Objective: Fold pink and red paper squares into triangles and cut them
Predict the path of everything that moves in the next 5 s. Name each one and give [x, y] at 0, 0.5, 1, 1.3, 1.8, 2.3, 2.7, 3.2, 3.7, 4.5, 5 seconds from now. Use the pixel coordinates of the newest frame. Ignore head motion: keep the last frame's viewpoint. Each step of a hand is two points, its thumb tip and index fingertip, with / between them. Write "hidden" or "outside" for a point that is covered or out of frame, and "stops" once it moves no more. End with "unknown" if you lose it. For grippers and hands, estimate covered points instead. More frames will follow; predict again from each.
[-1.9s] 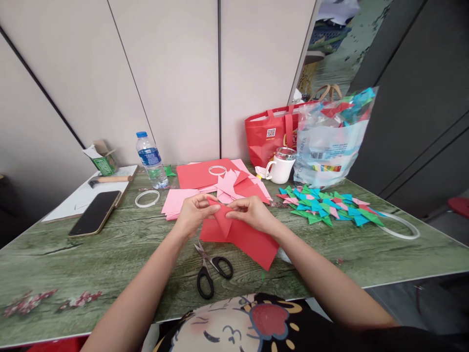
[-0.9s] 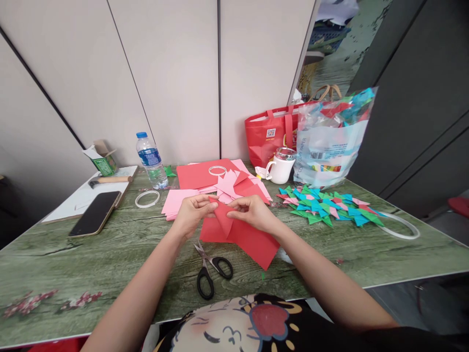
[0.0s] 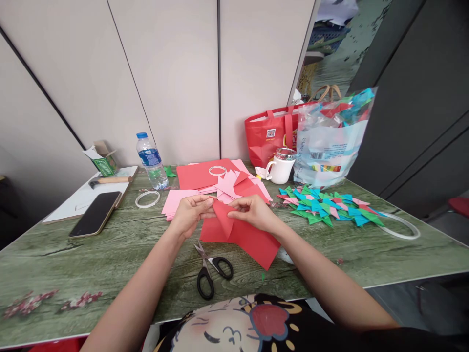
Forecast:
red paper strip: [242, 232] [242, 232] [242, 232] [242, 232] [241, 232] [242, 232] [243, 229] [243, 223] [237, 227] [231, 252] [229, 250]
left hand: [216, 202]/[217, 200] [215, 200]/[217, 198] [217, 198]/[218, 199] [225, 207]/[222, 210] [222, 205]/[221, 208] [224, 205]/[222, 209] [229, 213]/[225, 219] [229, 212]/[234, 219] [228, 209]/[231, 218] [233, 225]/[231, 235] [230, 221]/[225, 233]
right hand: [227, 215]/[226, 213] [227, 215]/[224, 211] [227, 215]/[226, 212] [226, 216]/[227, 212] [226, 218]/[229, 211] [228, 217]/[232, 212] [232, 208]/[235, 205] [236, 202]/[239, 198] [234, 203]/[238, 199] [234, 211]/[236, 194] [250, 195]/[255, 183]

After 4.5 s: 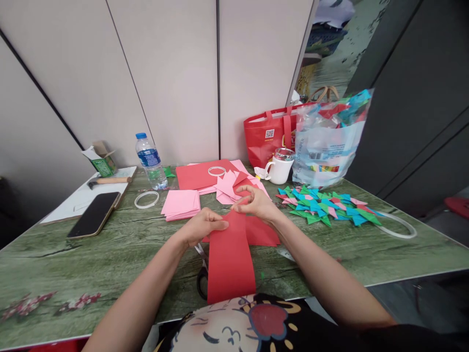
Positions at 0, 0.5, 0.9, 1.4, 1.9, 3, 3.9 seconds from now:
red paper strip: [230, 252] [228, 250] [222, 209] [222, 207] [208, 198] [199, 184] [192, 189]
left hand: [232, 226]/[230, 235] [229, 221]/[224, 233] [211, 195]/[211, 202] [217, 198]/[218, 193] [198, 193]/[195, 192] [222, 205]/[219, 191] [215, 199]/[213, 190]
right hand: [233, 211]/[235, 195] [249, 195]/[254, 183] [241, 212]/[234, 205] [231, 214]/[234, 213] [231, 222]/[230, 211] [223, 210]/[226, 211] [219, 212]/[222, 208]

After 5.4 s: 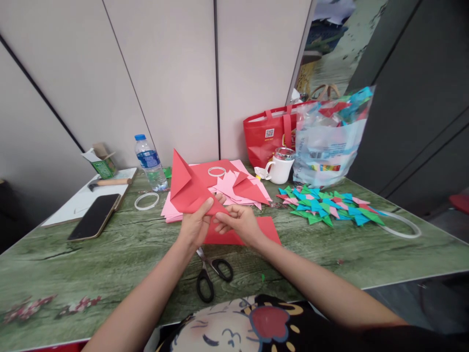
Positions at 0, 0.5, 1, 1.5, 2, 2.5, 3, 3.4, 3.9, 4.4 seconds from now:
left hand: [214, 200]/[212, 194] [214, 200]/[211, 193] [209, 196]/[206, 192] [208, 195]/[206, 190] [207, 194]/[206, 188] [206, 194]/[205, 188] [214, 200]/[211, 195] stops

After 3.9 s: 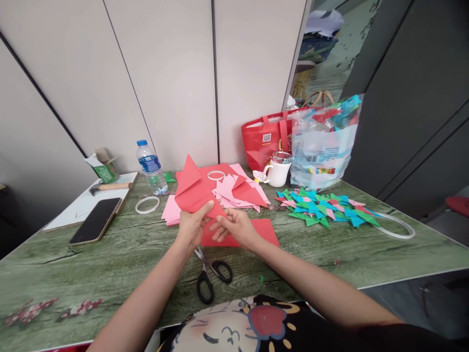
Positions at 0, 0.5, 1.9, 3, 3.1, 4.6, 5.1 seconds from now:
red paper strip: [196, 193] [196, 191] [197, 191] [212, 188] [223, 183] [250, 190] [250, 190]
left hand: [214, 203]/[209, 197] [214, 203]/[208, 198] [216, 205]/[211, 199] [201, 206]/[197, 201] [193, 199]/[188, 196] unknown
right hand: [215, 217]/[217, 220] [214, 217]/[217, 221] [220, 218]/[218, 214] [230, 211]/[226, 204] [239, 202]/[235, 196] [247, 258]/[225, 224] [236, 252]/[227, 227]

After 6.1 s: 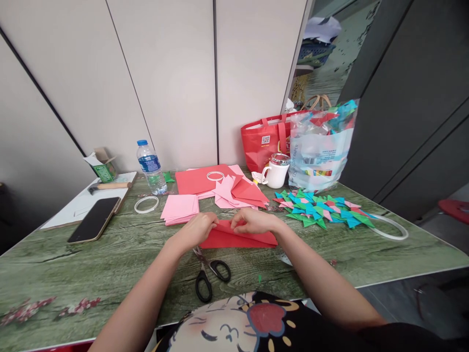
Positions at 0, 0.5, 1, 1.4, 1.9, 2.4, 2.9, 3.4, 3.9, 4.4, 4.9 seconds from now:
red paper strip: [236, 231] [230, 214] [226, 217] [231, 225] [233, 234] [235, 226] [236, 251] [241, 238] [239, 235] [241, 238] [238, 235]
left hand: [215, 224]/[217, 230] [213, 212]/[197, 197] [218, 209]/[220, 193] [224, 214]/[223, 191] [215, 201]/[220, 192] [206, 198]/[211, 185] [236, 230]/[213, 186] [221, 211]/[217, 188] [220, 209]/[212, 190] stops
right hand: [237, 232]/[233, 234] [237, 218]/[237, 221] [219, 230]/[221, 216] [219, 228]/[217, 210] [228, 213]/[223, 213] [236, 208]/[223, 204] [219, 219]/[220, 218] [225, 212]/[226, 212] [225, 221]/[225, 212] [222, 218]/[226, 214] [226, 217]/[224, 213]

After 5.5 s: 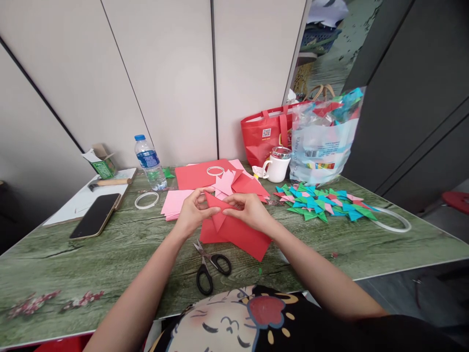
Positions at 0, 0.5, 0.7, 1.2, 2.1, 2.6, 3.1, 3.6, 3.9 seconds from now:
left hand: [221, 209]/[213, 192] [217, 201]/[216, 198] [217, 201]/[216, 198] [215, 199]/[215, 200] [210, 197]/[212, 195] [210, 196]/[210, 194] [207, 195]/[208, 194] [218, 202]/[219, 205] [217, 201]/[218, 203]

